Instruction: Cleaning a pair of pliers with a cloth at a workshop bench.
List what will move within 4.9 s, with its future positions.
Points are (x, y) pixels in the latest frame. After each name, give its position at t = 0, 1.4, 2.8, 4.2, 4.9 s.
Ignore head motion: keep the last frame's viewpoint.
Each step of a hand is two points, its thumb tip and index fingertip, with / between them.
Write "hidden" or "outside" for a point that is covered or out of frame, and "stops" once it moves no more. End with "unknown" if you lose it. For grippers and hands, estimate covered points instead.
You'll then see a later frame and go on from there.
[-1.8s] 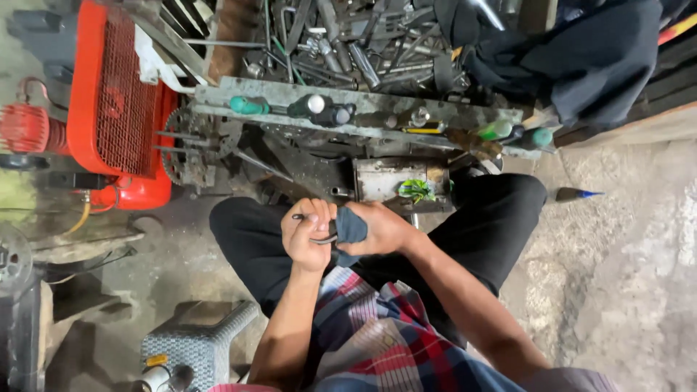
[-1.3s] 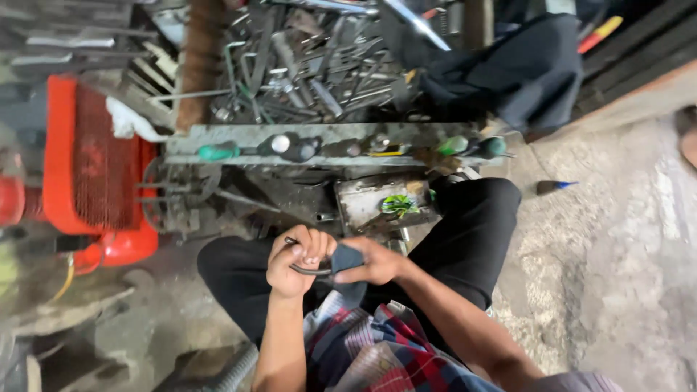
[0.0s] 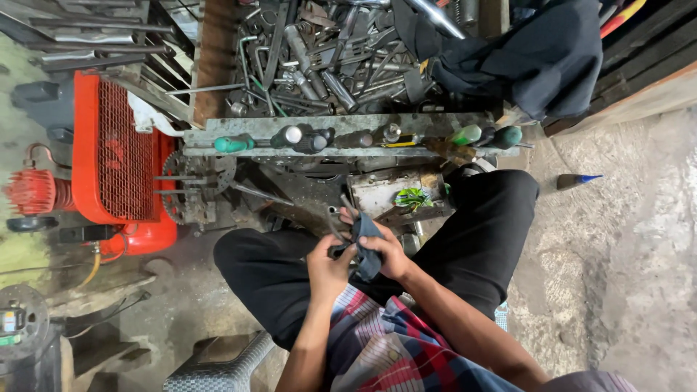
metal pliers: (347, 236) (356, 248) (359, 252) (361, 212) (377, 225)
small dark blue-grey cloth: (367, 244) (381, 217) (361, 249) (408, 208) (393, 216)
left hand: (355, 247)/(348, 239) (363, 265)/(355, 259) (340, 244)/(347, 250) (345, 232)/(357, 249) (368, 239)/(377, 257)
right hand: (363, 246)/(345, 213) (377, 207)/(371, 196) (355, 249)/(350, 235) (415, 208)/(417, 196) (387, 225)/(399, 201)

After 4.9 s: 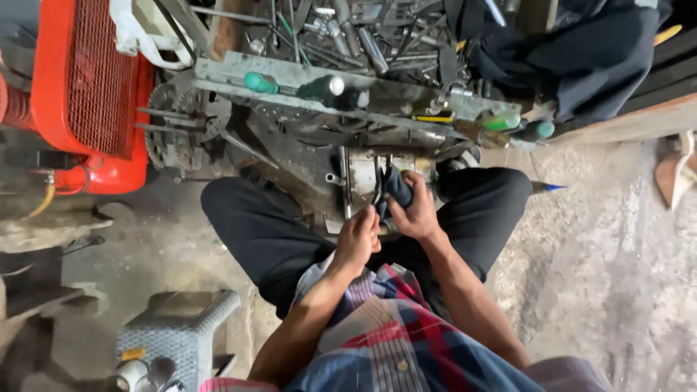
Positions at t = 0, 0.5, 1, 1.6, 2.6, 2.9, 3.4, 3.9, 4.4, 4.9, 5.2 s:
metal pliers: (379, 194) (376, 190) (377, 194) (416, 202) (390, 201) (383, 187) (348, 181) (343, 178) (333, 170) (352, 178) (349, 176)
small dark blue-grey cloth: (396, 187) (384, 188) (389, 195) (411, 194) (401, 195) (398, 192) (376, 201) (388, 185) (379, 219) (376, 218) (366, 232)
left hand: (369, 207)/(375, 226) (367, 208)/(375, 223) (370, 211)/(374, 231) (348, 258)/(351, 251) (396, 214)/(385, 214) (375, 201)/(373, 201) (346, 200)/(344, 197) (328, 197)/(329, 195) (316, 186)/(319, 185) (328, 190)/(334, 187) (333, 187)/(335, 183)
right hand: (389, 196)/(405, 173) (379, 199)/(393, 178) (382, 203)/(395, 183) (407, 188)/(418, 176) (398, 206)/(408, 185) (388, 199)/(406, 183) (367, 212)/(383, 187) (403, 171)/(380, 171) (369, 200)/(353, 211) (371, 192)/(349, 210) (361, 220)/(353, 230)

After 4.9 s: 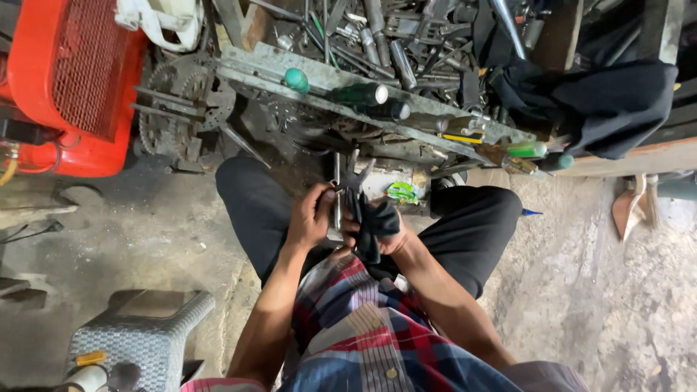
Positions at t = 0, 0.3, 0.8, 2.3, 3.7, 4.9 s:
metal pliers: (355, 183) (354, 181) (344, 181) (339, 190) (356, 198) (345, 163)
small dark blue-grey cloth: (376, 225) (370, 239) (360, 217) (357, 199) (366, 218) (360, 208)
left hand: (330, 192)/(335, 190) (335, 190)/(336, 186) (355, 192)/(347, 200) (360, 218)/(340, 197) (340, 206)/(338, 212) (338, 176)/(338, 178)
right hand: (373, 198)/(349, 215) (366, 227)/(355, 236) (354, 236)/(354, 224) (359, 210)/(357, 182) (369, 218)/(355, 216) (360, 215)/(366, 213)

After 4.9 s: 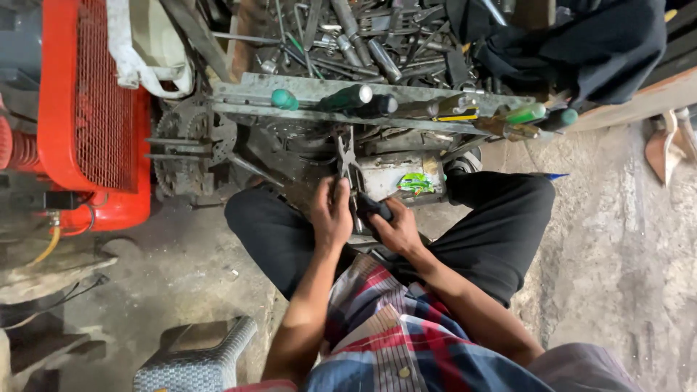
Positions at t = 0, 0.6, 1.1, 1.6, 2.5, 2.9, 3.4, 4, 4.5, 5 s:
metal pliers: (348, 169) (352, 179) (352, 194) (356, 204) (356, 216) (357, 221) (373, 234) (368, 227) (365, 230) (375, 234)
small dark blue-grey cloth: (374, 209) (402, 189) (400, 173) (376, 170) (358, 187) (362, 190) (358, 211) (379, 194) (377, 202) (400, 204)
left hand: (344, 183)/(345, 184) (337, 194)/(346, 191) (338, 212)/(355, 215) (341, 218)/(355, 225) (352, 227)/(361, 230) (354, 234)/(367, 235) (351, 242)/(373, 255) (344, 240)/(374, 238) (357, 238)/(373, 250) (359, 241)/(374, 260)
right hand: (374, 217)/(381, 213) (409, 193)/(400, 186) (423, 166)/(402, 149) (404, 171)/(392, 184) (362, 187)/(358, 173) (364, 188)/(363, 177) (382, 191)/(352, 186) (382, 179)/(373, 171) (372, 206)/(379, 186) (405, 188)/(396, 185)

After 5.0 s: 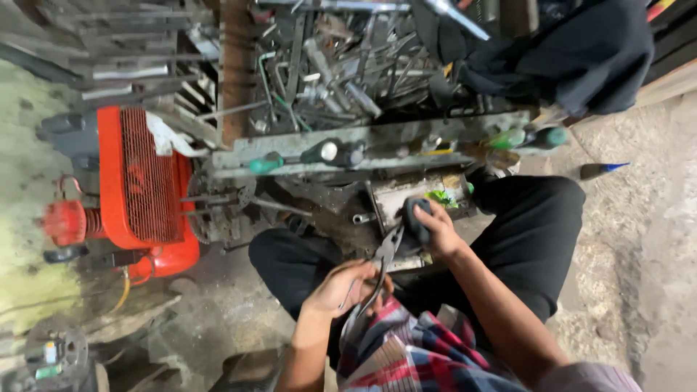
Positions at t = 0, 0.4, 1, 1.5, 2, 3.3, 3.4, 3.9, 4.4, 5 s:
metal pliers: (384, 256) (374, 244) (383, 238) (383, 226) (377, 237) (383, 247) (375, 248) (370, 230) (374, 240) (386, 230)
small dark blue-grey cloth: (415, 220) (407, 209) (385, 220) (386, 222) (382, 217) (394, 211) (395, 213) (373, 225) (377, 225) (389, 205)
left hand: (369, 265)/(386, 282) (358, 253)/(370, 265) (368, 249)/(379, 261) (368, 255)/(380, 274) (372, 256)/(377, 279) (391, 262)/(378, 258) (377, 266)/(373, 282) (374, 246)/(384, 264) (375, 253)/(383, 274) (374, 252)/(389, 282)
right hand: (417, 204)/(410, 201) (423, 191)/(409, 189) (412, 191)/(380, 196) (407, 200)/(383, 197) (378, 211)/(381, 196) (398, 192)/(395, 200) (403, 192)/(394, 203) (390, 201)/(363, 212) (393, 202)/(370, 213) (412, 188)/(390, 192)

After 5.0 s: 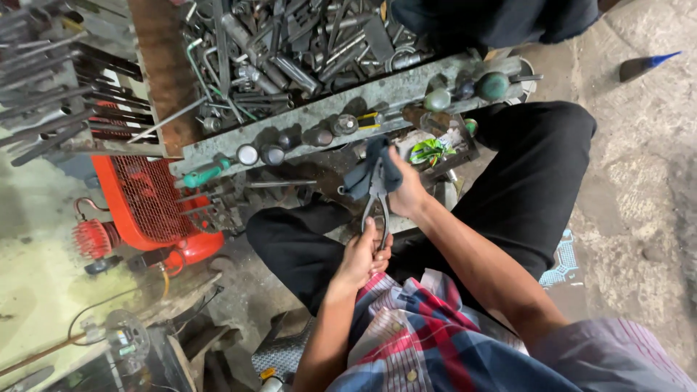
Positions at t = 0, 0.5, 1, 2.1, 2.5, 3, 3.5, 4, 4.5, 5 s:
metal pliers: (377, 194) (367, 207) (363, 206) (348, 192) (352, 195) (344, 215) (346, 212) (318, 200) (343, 206) (334, 203)
small dark blue-grey cloth: (371, 170) (370, 173) (370, 169) (347, 199) (358, 204) (355, 219) (361, 229) (351, 223) (360, 207) (353, 212)
left hand: (369, 219)/(388, 247) (361, 226)/(373, 249) (363, 223)/(355, 237) (355, 216)/(373, 230) (331, 223)/(334, 222) (337, 192)/(345, 189) (333, 190)/(343, 190) (307, 181)/(315, 178) (340, 185)/(345, 184) (329, 189)/(336, 188)
right hand: (393, 145)/(369, 155) (364, 170)/(364, 166) (371, 157)/(370, 156) (359, 181)/(349, 182) (351, 189)/(348, 191) (347, 200)/(342, 199) (363, 202)/(334, 221) (341, 226)/(335, 222) (351, 194)/(345, 188) (344, 212)/(342, 184)

